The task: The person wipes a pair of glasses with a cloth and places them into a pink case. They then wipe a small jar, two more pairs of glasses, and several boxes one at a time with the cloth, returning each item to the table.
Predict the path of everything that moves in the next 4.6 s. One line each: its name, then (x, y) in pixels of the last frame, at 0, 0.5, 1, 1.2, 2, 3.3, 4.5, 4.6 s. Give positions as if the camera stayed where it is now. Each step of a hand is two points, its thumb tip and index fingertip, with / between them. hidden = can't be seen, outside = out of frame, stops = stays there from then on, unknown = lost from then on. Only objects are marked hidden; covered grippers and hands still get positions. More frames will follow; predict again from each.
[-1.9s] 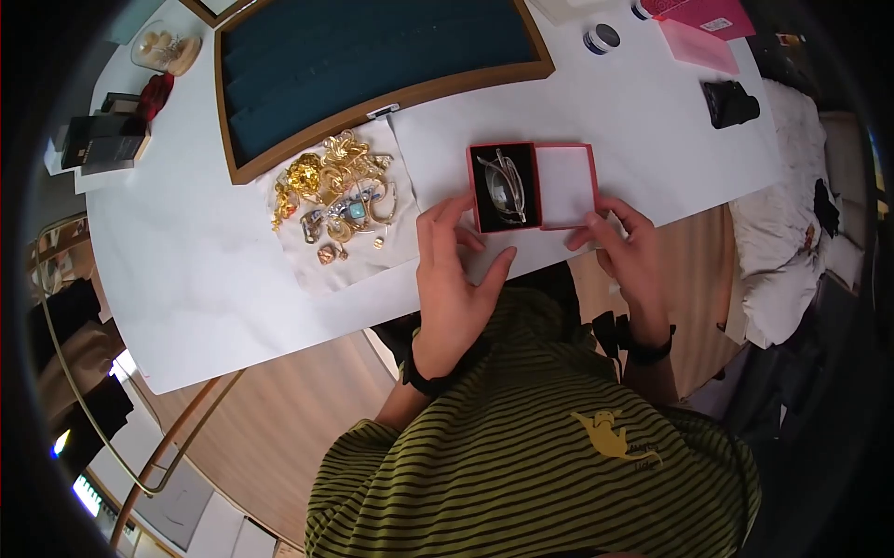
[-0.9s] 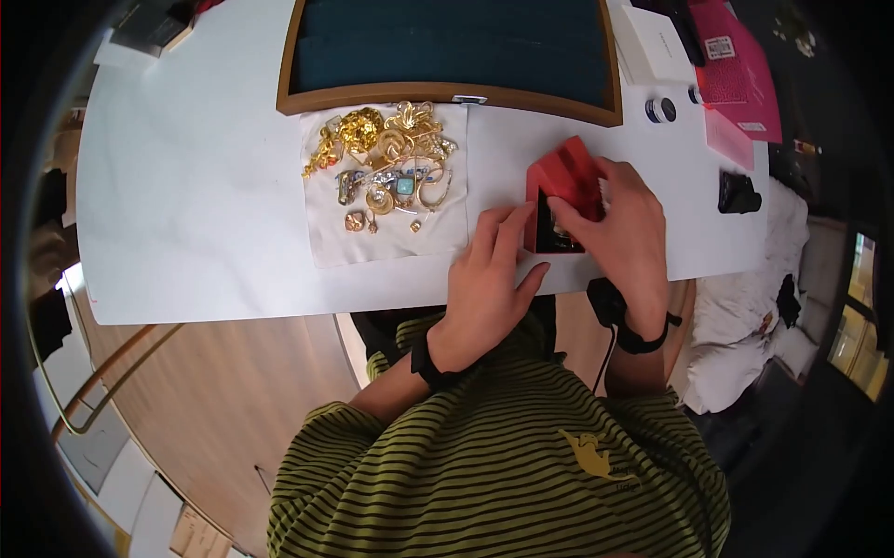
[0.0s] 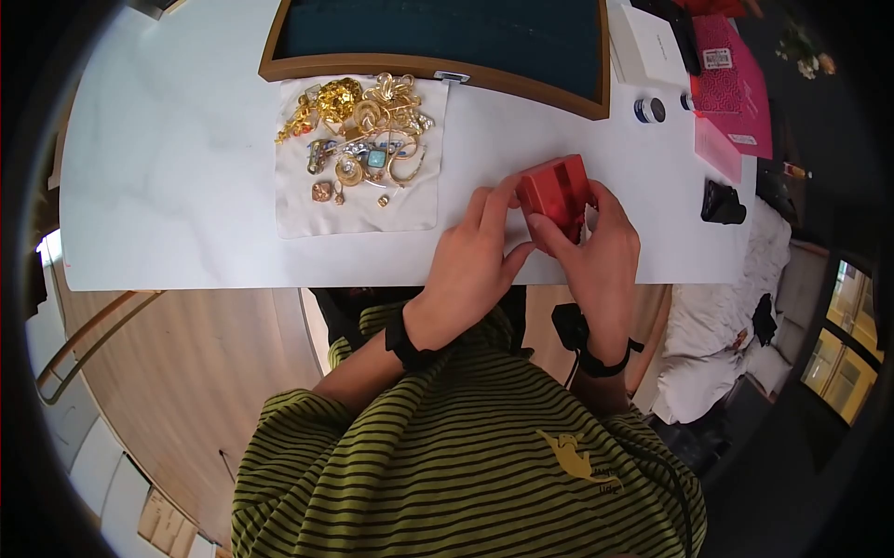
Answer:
red gift box base: (550, 212) (545, 215) (550, 201) (593, 221) (679, 204) stops
red box lid with bow: (557, 197) (551, 198) (555, 193) (596, 214) (685, 201) stops
left hand: (522, 250)/(516, 182) (515, 245)/(507, 188) (512, 221)/(541, 184) (514, 219)/(532, 194) (524, 224)/(531, 220) (527, 227)/(532, 224) (517, 224)/(525, 220) (518, 225)/(524, 220)
right hand: (540, 219)/(591, 186) (528, 229)/(575, 191) (538, 225)/(592, 184) (583, 244)/(627, 214) (708, 178)/(714, 196) (673, 211)/(696, 215) (684, 235)/(705, 179) (683, 239)/(699, 182)

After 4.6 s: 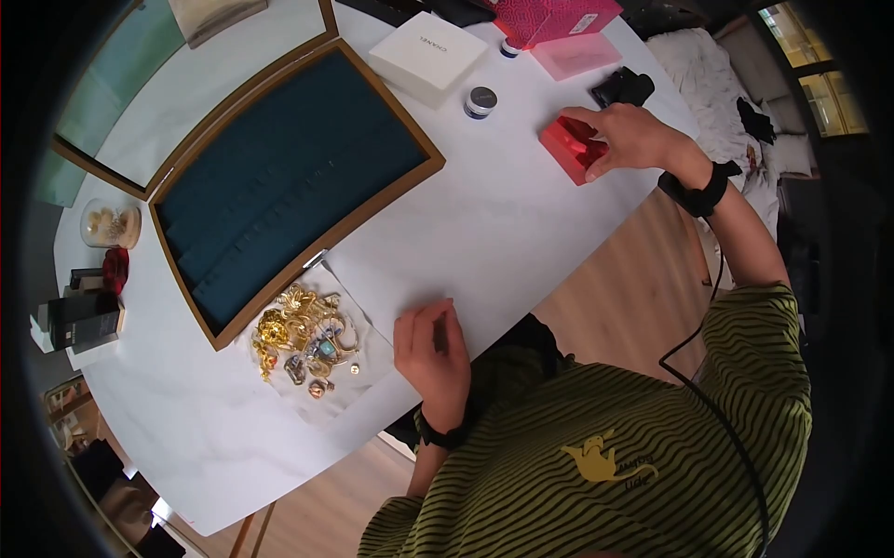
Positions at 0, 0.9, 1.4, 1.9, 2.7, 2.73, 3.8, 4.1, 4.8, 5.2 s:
red gift box base: (571, 153) (570, 155) (572, 151) (574, 151) (575, 153) (575, 153) (547, 100) (544, 89) (542, 92) (549, 94)
red box lid with bow: (574, 145) (575, 148) (573, 143) (575, 143) (576, 146) (576, 146) (549, 93) (545, 83) (543, 85) (551, 88)
right hand: (596, 181)/(569, 116) (593, 187)/(573, 114) (563, 170)/(606, 147) (564, 156)/(609, 131) (565, 160)/(601, 149) (565, 160)/(601, 149) (552, 112)/(580, 103) (544, 112)/(582, 99) (546, 105)/(541, 73) (567, 87)/(589, 58)

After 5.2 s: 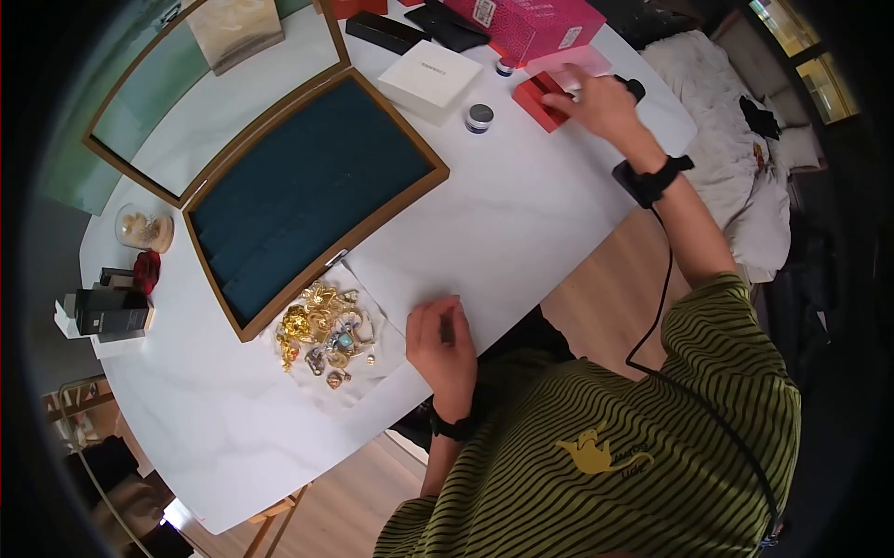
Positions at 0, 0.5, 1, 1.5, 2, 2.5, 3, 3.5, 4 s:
translucent pink glasses case: (570, 63) (567, 64) (562, 66) (586, 57) (479, 289) (448, 318) (463, 323) (457, 309) (450, 307)
left hand: (454, 306)/(454, 303) (452, 308)/(452, 303) (450, 310)/(448, 307) (449, 313)/(447, 308) (468, 329)/(430, 298) (478, 352)/(421, 290) (488, 359)/(437, 288) (470, 351)/(441, 286) (421, 323)/(432, 282)
right hand: (554, 98)/(573, 69) (609, 66)/(593, 46) (578, 67)/(562, 50) (612, 65)/(590, 36) (488, 312)/(479, 256) (459, 344)/(451, 286) (476, 350)/(458, 295) (469, 331)/(458, 289) (470, 316)/(468, 296)

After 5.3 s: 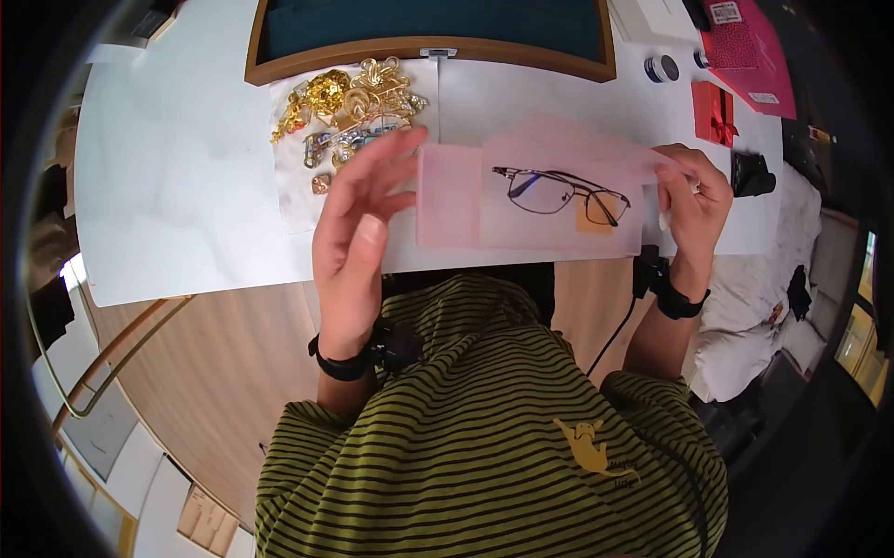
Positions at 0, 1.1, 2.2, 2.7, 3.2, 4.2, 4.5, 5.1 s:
translucent pink glasses case: (538, 195) (542, 204) (535, 214) (528, 203) stops
black thin-framed glasses: (562, 195) (562, 195) (539, 227) (577, 382) (602, 313) (663, 274) (643, 258) (574, 262)
small white cleaning cloth: (694, 186) (667, 203) (660, 216) (648, 227) (640, 252) (600, 340) (598, 319) (530, 317)
left hand: (366, 210)/(405, 137) (470, 212)/(496, 168) (436, 216)/(437, 201) (387, 328)/(373, 334) (383, 270)/(367, 268) (509, 236)/(518, 210) (482, 210)/(487, 182) (518, 281)/(505, 212)
right hand: (656, 168)/(653, 160) (628, 184)/(628, 177) (625, 196)/(626, 184) (626, 210)/(625, 192) (634, 222)/(664, 185) (617, 264)/(616, 221) (604, 246)/(597, 198) (540, 250)/(523, 222)

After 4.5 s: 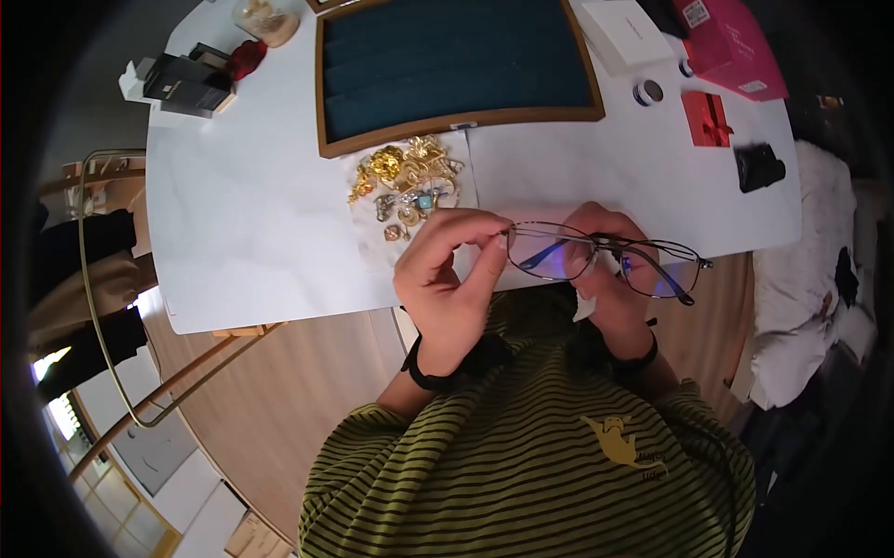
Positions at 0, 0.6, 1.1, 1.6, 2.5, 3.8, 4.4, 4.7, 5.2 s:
black thin-framed glasses: (603, 255) (571, 268) (535, 272) (483, 240) (570, 337) (569, 317) (568, 309) (493, 266) (446, 273)
small white cleaning cloth: (585, 303) (541, 307) (533, 298) (546, 320) (540, 318) (557, 255) (578, 233) (544, 253) (480, 310)
left hand: (501, 240)/(499, 224) (531, 283)/(516, 240) (514, 249)/(511, 242) (421, 217)/(455, 230) (553, 261)/(560, 277) (555, 281)/(561, 300) (539, 274)/(543, 294) (449, 229)/(478, 257) (402, 229)/(431, 261)
right hand: (583, 253)/(573, 222) (546, 262)/(528, 245) (542, 255)/(538, 240) (533, 342)/(515, 306) (520, 299)/(502, 274) (545, 259)/(545, 240) (559, 221)/(556, 213) (522, 252)/(526, 245) (480, 327)/(466, 308)

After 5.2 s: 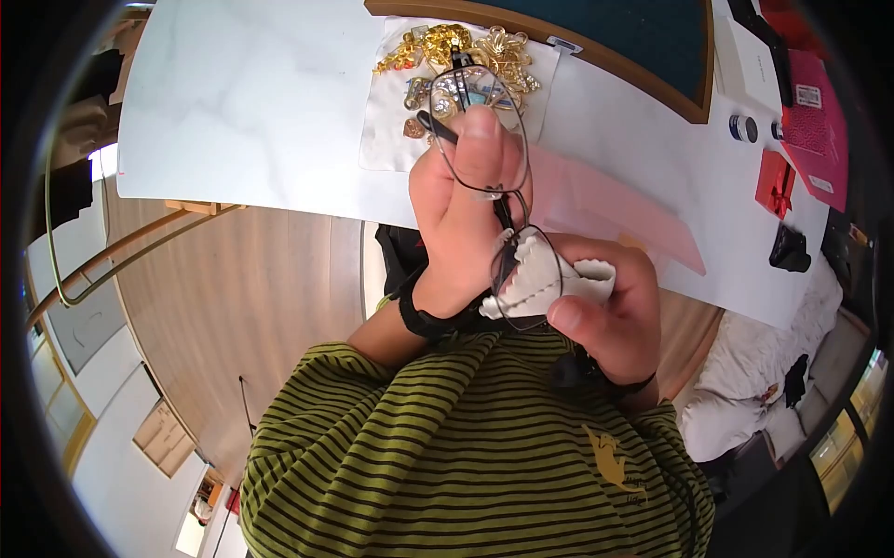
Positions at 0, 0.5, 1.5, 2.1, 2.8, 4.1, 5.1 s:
translucent pink glasses case: (601, 209) (601, 209) (601, 209) (601, 209) (617, 219) (629, 211) (612, 206)
black thin-framed glasses: (506, 206) (511, 187) (537, 200) (604, 181) (727, 358) (622, 218) (622, 218)
small white cleaning cloth: (545, 282) (611, 243) (622, 272) (673, 293) hidden (712, 318) (663, 281)
left hand: (480, 113)/(495, 181) (470, 95)/(483, 158) (479, 122)/(507, 175) (545, 152)/(561, 190) (546, 220)/(576, 176) (563, 218)/(594, 176) (548, 232)/(575, 217)
right hand: (541, 309)/(519, 269) (578, 246)/(566, 254) (616, 241)/(567, 230) (609, 283)/(637, 217) (708, 407)/(722, 387) (701, 271)/(713, 247) (645, 257)/(658, 239)

